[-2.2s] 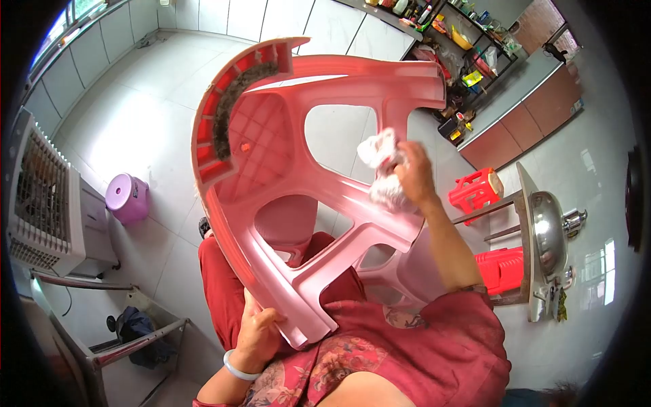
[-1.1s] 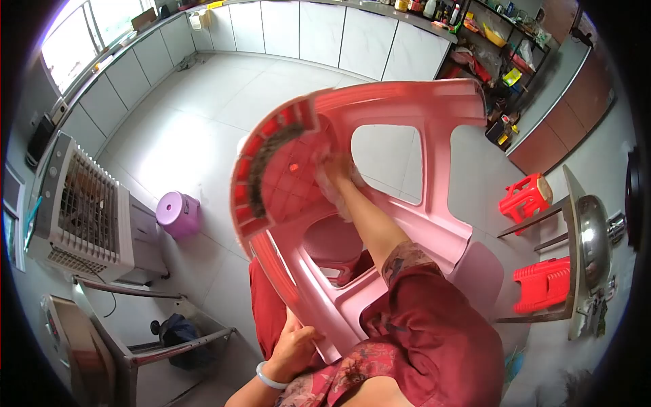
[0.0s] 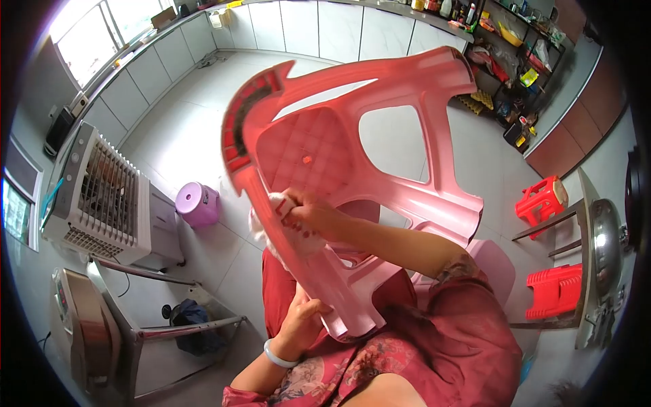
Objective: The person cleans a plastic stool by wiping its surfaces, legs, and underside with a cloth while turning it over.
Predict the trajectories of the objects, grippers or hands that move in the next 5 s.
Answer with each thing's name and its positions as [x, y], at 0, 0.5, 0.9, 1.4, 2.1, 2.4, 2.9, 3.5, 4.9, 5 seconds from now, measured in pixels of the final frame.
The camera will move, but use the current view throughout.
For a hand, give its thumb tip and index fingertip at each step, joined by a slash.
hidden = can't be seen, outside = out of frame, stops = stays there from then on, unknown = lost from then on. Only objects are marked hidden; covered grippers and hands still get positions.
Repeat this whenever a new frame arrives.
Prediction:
pink plastic stool: [341, 183] [354, 166] [350, 161] [363, 160] [391, 173] [400, 167] [337, 120] [316, 155] [336, 220] [336, 220]
white cloth with pink print: [277, 219] [316, 226] [328, 240] [411, 214] [406, 226] [404, 229] [402, 235] [339, 275] [437, 330] [435, 324]
left hand: [327, 307]/[325, 271] [377, 287]/[361, 271] [395, 280]/[382, 254] [288, 231]/[292, 233] [301, 223]/[316, 211] [309, 202]/[323, 186] [294, 138]/[335, 98] [322, 182]/[336, 164] [323, 252]/[329, 258] [328, 256]/[333, 260]
right hand: [285, 219]/[275, 210] [308, 233]/[313, 193] [338, 228]/[334, 207] [397, 227]/[394, 200] [448, 247]/[454, 242] [456, 249]/[462, 244] [403, 234]/[403, 226] [332, 249]/[329, 251] [451, 318]/[449, 315] [450, 313]/[447, 309]

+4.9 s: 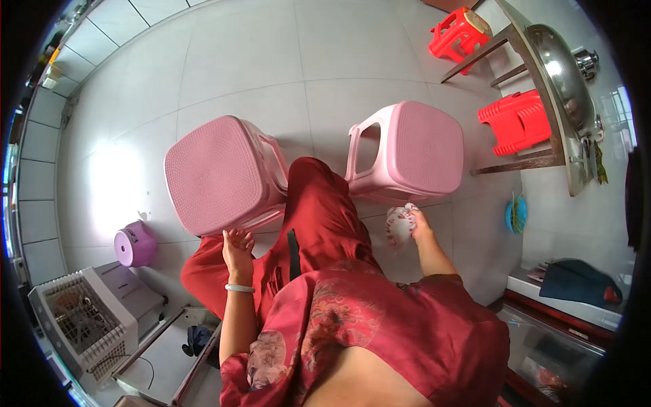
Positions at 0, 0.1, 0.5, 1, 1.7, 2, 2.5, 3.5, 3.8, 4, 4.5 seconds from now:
pink plastic stool: [409, 153] [409, 153] [409, 151] [415, 144] [397, 154] [308, 82] [132, 162] [121, 207] [106, 205] [109, 203] [119, 201]
white cloth with pink print: [400, 224] [395, 217] [374, 190] [412, 173] [405, 153] [356, 123] [224, 119] [88, 288] [134, 288] [101, 278] [82, 253]
left hand: [222, 232]/[235, 228] [228, 232]/[238, 229] [241, 245]/[247, 241] [247, 246]/[253, 244] [244, 252]/[249, 248] [223, 236]/[228, 229] [132, 260]/[142, 231] [123, 256]/[138, 240] [124, 256]/[136, 240] [132, 252]/[146, 241] [139, 250]/[147, 247]
right hand: [408, 205]/[404, 202] [404, 199]/[399, 196] [407, 185]/[399, 178] [446, 156]/[434, 153] [403, 106]/[401, 111] [340, 62]/[337, 60] [177, 118]/[177, 113] [97, 299]/[63, 263] [164, 300]/[130, 311] [105, 270]/[83, 275] [91, 261]/[75, 252]

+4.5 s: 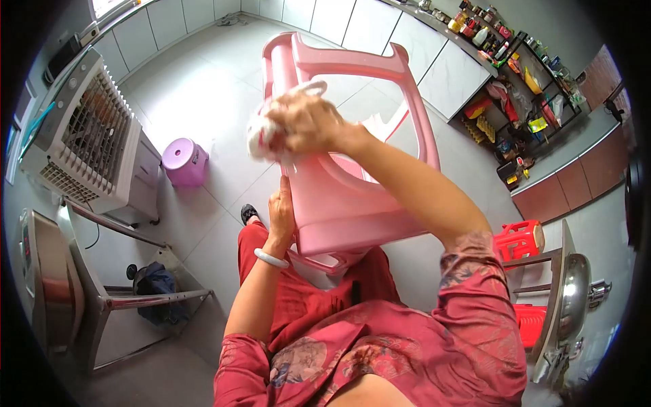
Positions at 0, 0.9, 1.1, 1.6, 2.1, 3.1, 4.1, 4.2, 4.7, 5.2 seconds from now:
pink plastic stool: [348, 153] [357, 160] [367, 150] [396, 155] [399, 148] [400, 154] [385, 149] [384, 148] [365, 141] [370, 144]
white cloth with pink print: [277, 127] [439, 193] [431, 194] [433, 170] [447, 90] [431, 160] [468, 100] [442, 73] [355, 50] [341, 44]
left hand: [288, 186]/[288, 192] [283, 171]/[293, 173] [383, 195]/[368, 169] [407, 216]/[397, 200] [398, 221]/[394, 201] [414, 193]/[397, 179] [406, 220]/[401, 205] [406, 220]/[402, 204] [406, 217]/[399, 200] [412, 214]/[401, 203]
right hand: [277, 141]/[268, 115] [446, 206]/[447, 184] [437, 217]/[443, 192] [438, 180]/[446, 157] [447, 96]/[455, 89] [427, 187]/[431, 167] [473, 109]/[480, 98] [445, 87]/[451, 73] [315, 59]/[318, 42] [312, 65]/[317, 53]

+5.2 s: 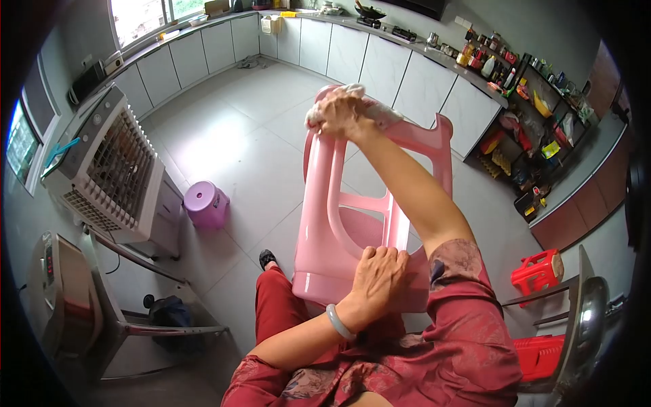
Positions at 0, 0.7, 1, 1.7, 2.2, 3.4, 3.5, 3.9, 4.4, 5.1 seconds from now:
white cloth with pink print: [346, 105] [367, 131] [423, 157] [438, 160] [439, 163] [438, 165] [439, 164] [439, 162] [438, 161] [440, 132]
left hand: [410, 273]/[400, 263] [407, 271]/[397, 261] [408, 271]/[397, 261] [405, 265]/[397, 258] [403, 265]/[401, 254] [404, 270]/[401, 261] [404, 271]/[402, 259] [406, 271]/[399, 264] [403, 266]/[401, 255] [404, 269]/[402, 249]
right hand: [320, 128]/[324, 115] [338, 152]/[341, 135] [420, 158]/[423, 144] [440, 163]/[450, 154] [443, 163]/[452, 156] [441, 168]/[452, 160] [441, 169]/[452, 161] [438, 168]/[451, 160] [438, 166]/[450, 158] [445, 133]/[452, 127]

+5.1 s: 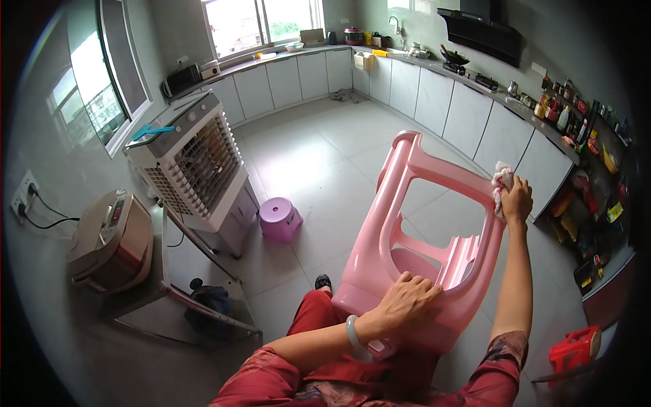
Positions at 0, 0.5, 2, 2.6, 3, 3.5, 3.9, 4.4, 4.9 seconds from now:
pink plastic stool: [422, 246] [423, 244] [421, 243] [420, 244] [420, 245] [418, 246] [405, 239] [401, 240] [400, 238]
white cloth with pink print: [501, 185] [502, 188] [472, 275] [475, 256] [468, 293] [449, 323] [466, 299] [449, 280] [442, 311]
left hand: [434, 310]/[437, 290] [436, 310]/[438, 290] [437, 308]/[435, 296] [450, 305]/[440, 280] [447, 304]/[441, 278] [437, 302]/[431, 292] [423, 295]/[415, 280] [419, 296]/[424, 267] [415, 296]/[429, 282]
right hand: [506, 186]/[513, 180] [501, 185]/[506, 182] [450, 296]/[469, 280] [466, 272]/[475, 256] [422, 326]/[437, 314] [417, 355]/[442, 334] [455, 316]/[467, 294] [403, 317]/[409, 294] [420, 334]/[439, 311]

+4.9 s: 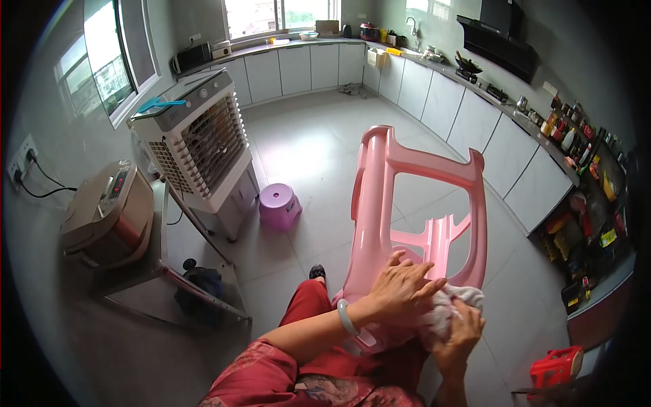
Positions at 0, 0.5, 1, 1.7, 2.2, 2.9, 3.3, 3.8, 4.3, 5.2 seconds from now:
white cloth with pink print: [451, 308] [415, 308] [415, 306] [417, 294] [400, 284] [401, 176] [387, 208] [383, 297] [384, 288] [409, 170]
left hand: [427, 292]/[441, 279] [421, 269]/[433, 260] [426, 275]/[428, 260] [413, 320]/[413, 307] [397, 310]/[402, 301] [396, 180]/[391, 165] [381, 225]/[379, 208] [383, 338]/[380, 328] [384, 324]/[383, 306] [397, 164]/[391, 154]
right hand: [428, 329]/[448, 308] [406, 298]/[418, 268] [416, 300]/[429, 268] [451, 280]/[436, 268] [435, 294]/[432, 271] [417, 295]/[425, 267] [418, 288]/[424, 268] [413, 294]/[415, 276] [407, 310]/[413, 304] [401, 270]/[409, 254]

